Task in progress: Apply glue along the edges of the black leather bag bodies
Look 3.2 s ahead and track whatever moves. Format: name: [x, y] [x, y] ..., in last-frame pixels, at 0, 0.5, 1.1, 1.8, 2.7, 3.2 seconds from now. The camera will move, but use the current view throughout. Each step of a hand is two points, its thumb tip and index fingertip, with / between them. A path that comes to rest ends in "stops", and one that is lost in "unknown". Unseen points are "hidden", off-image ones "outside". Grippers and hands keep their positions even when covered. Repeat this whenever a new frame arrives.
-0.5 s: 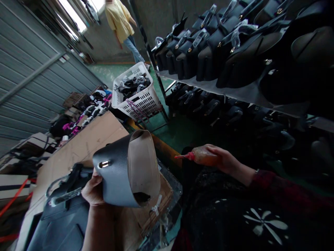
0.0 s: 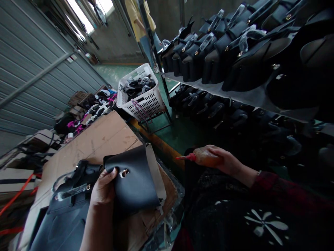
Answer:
black leather bag body with gold clasp: [133, 178] [136, 168] [140, 169] stops
glue squeeze bottle with red nozzle: [207, 156] [204, 155] [197, 155] [197, 161] [199, 167] [193, 156]
left hand: [118, 168]/[115, 165] [132, 190]/[124, 189] [139, 196]/[135, 196] [139, 194]/[135, 193] [139, 191]/[135, 190] [140, 191]/[136, 190]

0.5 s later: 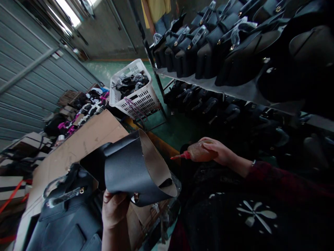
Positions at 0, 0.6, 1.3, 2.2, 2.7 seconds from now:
glue squeeze bottle with red nozzle: [199, 152] [191, 152] [193, 159] [194, 164] [188, 154]
left hand: [127, 193]/[119, 192] [135, 198]/[131, 199] [134, 196]/[130, 195] [134, 193]/[130, 193] [135, 193]/[131, 192]
right hand: [202, 145]/[198, 145] [193, 146]/[192, 144] [193, 152]/[192, 151] [194, 155]/[192, 156] [192, 148]/[191, 147]

